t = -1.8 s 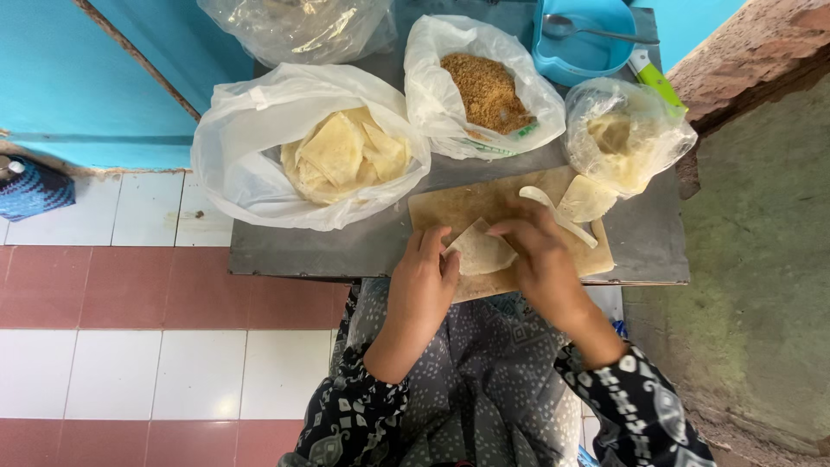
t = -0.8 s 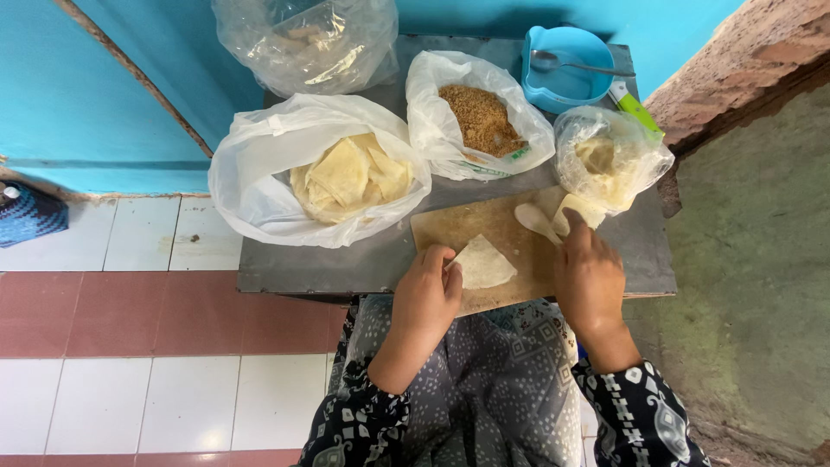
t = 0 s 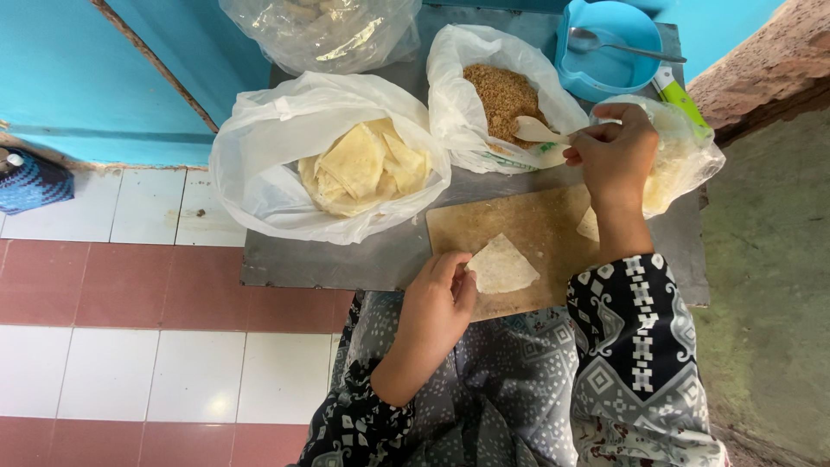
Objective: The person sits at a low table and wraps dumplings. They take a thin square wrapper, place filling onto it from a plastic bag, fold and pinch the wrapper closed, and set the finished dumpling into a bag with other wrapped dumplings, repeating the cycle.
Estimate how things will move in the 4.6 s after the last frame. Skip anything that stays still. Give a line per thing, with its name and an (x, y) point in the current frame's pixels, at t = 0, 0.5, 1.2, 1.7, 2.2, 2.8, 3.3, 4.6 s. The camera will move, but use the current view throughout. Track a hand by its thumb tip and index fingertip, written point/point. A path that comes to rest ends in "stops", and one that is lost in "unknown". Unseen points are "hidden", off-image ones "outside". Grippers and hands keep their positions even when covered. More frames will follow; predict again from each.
white plastic spoon: (546, 134) (561, 143) (518, 276) (583, 231) stops
thin pale dumpling wrapper: (501, 267) (497, 263) (495, 261) (503, 262) (500, 259) (492, 254) (490, 255) (487, 249)
left hand: (471, 274)/(466, 258) (465, 272)/(461, 258) (464, 269)/(461, 256) (485, 277)/(486, 263) (486, 282)/(489, 270) (484, 299)/(487, 280) (476, 295)/(486, 277) (482, 283)/(487, 267)
right hand: (577, 131)/(596, 110) (599, 148)/(621, 125) (546, 320)/(543, 297) (584, 265)/(601, 235) (518, 263)/(558, 215) (505, 289)/(511, 252) (510, 277)/(530, 233) (496, 277)/(530, 231)

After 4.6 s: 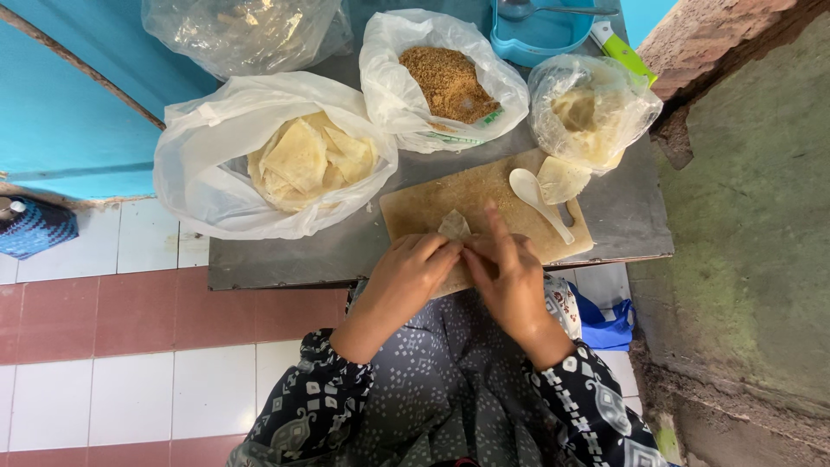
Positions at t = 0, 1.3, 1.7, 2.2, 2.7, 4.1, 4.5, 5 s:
thin pale dumpling wrapper: (454, 228) (456, 232) (456, 232) (453, 231) (456, 236) (455, 221) (461, 211) hidden
left hand: (454, 262)/(456, 246) (451, 256)/(449, 247) (450, 242)/(442, 240) (437, 257)/(444, 241) (447, 237)/(438, 236) (449, 254)/(439, 204) (444, 234)/(443, 183) (337, 248)/(309, 196)
right hand: (467, 255)/(490, 205) (471, 248)/(486, 199) (468, 255)/(466, 208) (467, 241)/(463, 210) (470, 241)/(466, 215) (469, 252)/(468, 204) (474, 227)/(477, 174) (436, 152)/(429, 103)

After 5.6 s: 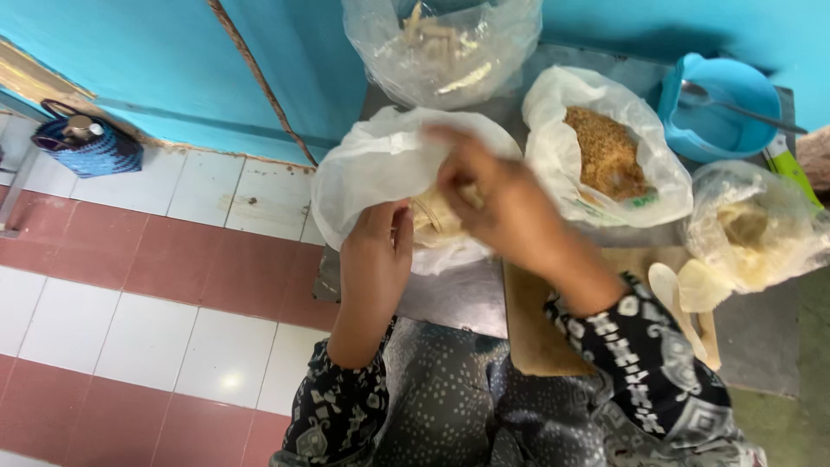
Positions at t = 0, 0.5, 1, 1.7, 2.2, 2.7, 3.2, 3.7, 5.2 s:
thin pale dumpling wrapper: hidden (442, 193) (445, 184) (631, 282) (567, 320) (582, 313) (588, 322) (564, 328) (574, 324)
left hand: (408, 214)/(404, 204) (445, 212)/(435, 208) (443, 194)/(440, 207) (514, 283)/(513, 251) (549, 311)/(554, 303) (549, 322)/(560, 293) (575, 336)/(581, 314) (546, 316)/(552, 303) (524, 312)/(518, 299)
right hand: (443, 191)/(429, 124) (452, 186)/(466, 101) (465, 175)/(501, 103) (658, 267)/(708, 222) (597, 339)/(622, 288) (560, 343)/(619, 299) (589, 342)/(633, 292) (595, 335)/(622, 295) (739, 242)/(719, 213)

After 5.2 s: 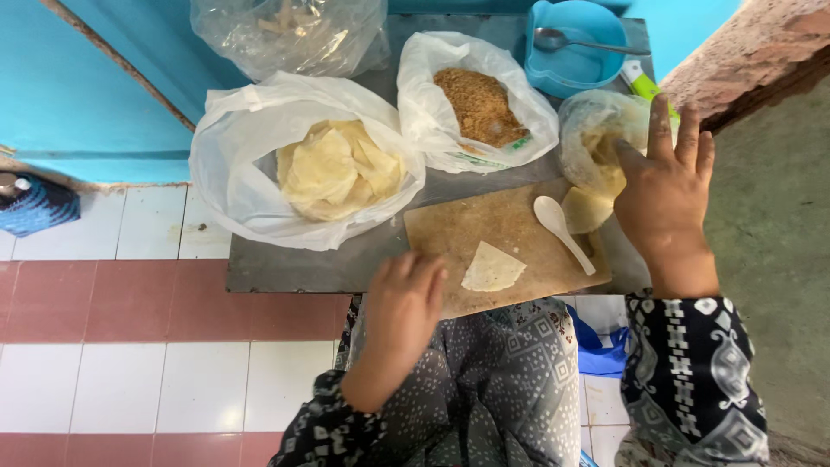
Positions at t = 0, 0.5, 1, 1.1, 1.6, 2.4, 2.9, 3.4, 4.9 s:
white plastic spoon: (562, 231) (562, 231) (562, 231) (562, 231) (558, 227) (513, 130) (540, 169) (516, 286) (551, 232)
thin pale dumpling wrapper: (492, 270) (493, 270) (471, 275) (474, 278) (485, 272) (487, 275) (484, 273) stops
left hand: (446, 269)/(438, 258) (473, 283)/(465, 279) (462, 282)/(453, 266) (464, 289)/(463, 269) (466, 281)/(462, 277) (469, 301)/(461, 283) (458, 292)/(452, 278) (454, 278)/(445, 275) (475, 278)/(470, 267)
right hand: (630, 166)/(611, 143) (658, 174)/(628, 154) (510, 280)/(474, 247) (509, 279)/(470, 245) (572, 260)/(594, 213) (544, 139)/(554, 81) (574, 192)/(616, 139) (550, 305)/(574, 250) (506, 271)/(531, 205)

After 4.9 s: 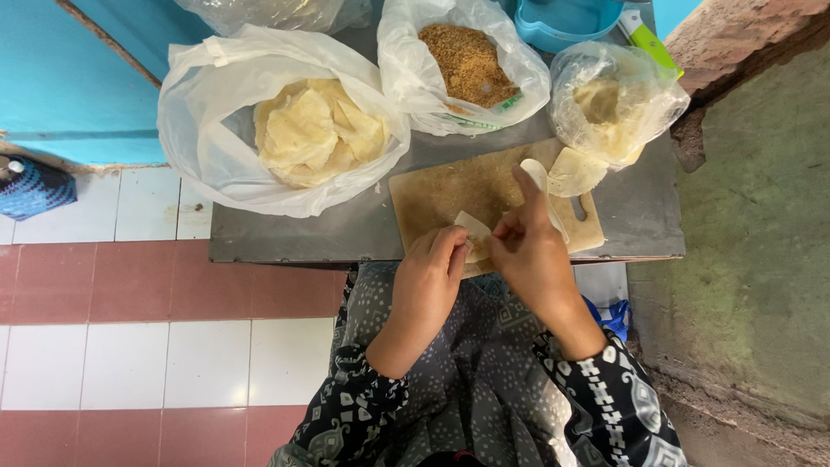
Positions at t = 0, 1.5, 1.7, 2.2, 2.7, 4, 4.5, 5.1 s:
thin pale dumpling wrapper: (472, 236) (467, 227) (467, 226) (467, 224) (466, 231) (463, 223) (464, 223) (467, 217)
left hand: (466, 246)/(461, 235) (463, 257)/(465, 242) (465, 248)/(463, 243) (466, 241)/(463, 237) (460, 257)/(461, 243) (460, 248)/(459, 235) (459, 237)/(454, 229) (445, 240)/(452, 222)
right hand: (498, 239)/(524, 170) (481, 243)/(508, 186) (480, 244)/(504, 186) (477, 239)/(499, 193) (481, 246)/(481, 208) (474, 241)/(470, 206) (470, 240)/(463, 201) (469, 239)/(462, 202)

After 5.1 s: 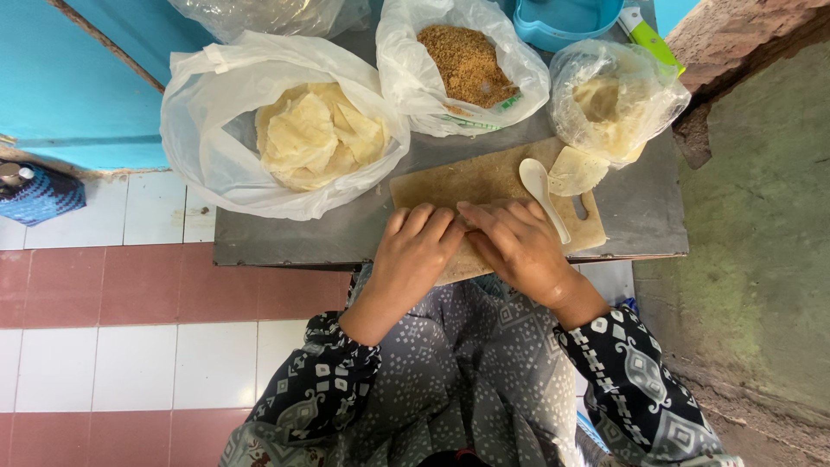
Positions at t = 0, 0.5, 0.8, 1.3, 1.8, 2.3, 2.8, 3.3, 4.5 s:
thin pale dumpling wrapper: (469, 217) (471, 212) (472, 209) (433, 195) hidden hidden hidden hidden hidden
thin pale dumpling wrapper: hidden hidden hidden hidden hidden (337, 153) (334, 179) (399, 172) (484, 218)
thin pale dumpling wrapper: hidden hidden hidden hidden hidden hidden hidden (466, 171) (573, 173)
left hand: (447, 241)/(454, 222) (457, 250)/(449, 204) (458, 240)/(453, 192) (323, 216)/(305, 165) (311, 165)/(304, 146) (319, 165)/(304, 155) (320, 167)/(322, 150) (366, 182)/(367, 166) (460, 231)/(452, 209)
right hand: (471, 239)/(463, 203) (479, 240)/(461, 196) (477, 226)/(479, 171) (448, 194)/(422, 148) outside (369, 100)/(375, 0) (344, 202)/(332, 103) (499, 165)/(537, 115) (601, 201)/(576, 173)

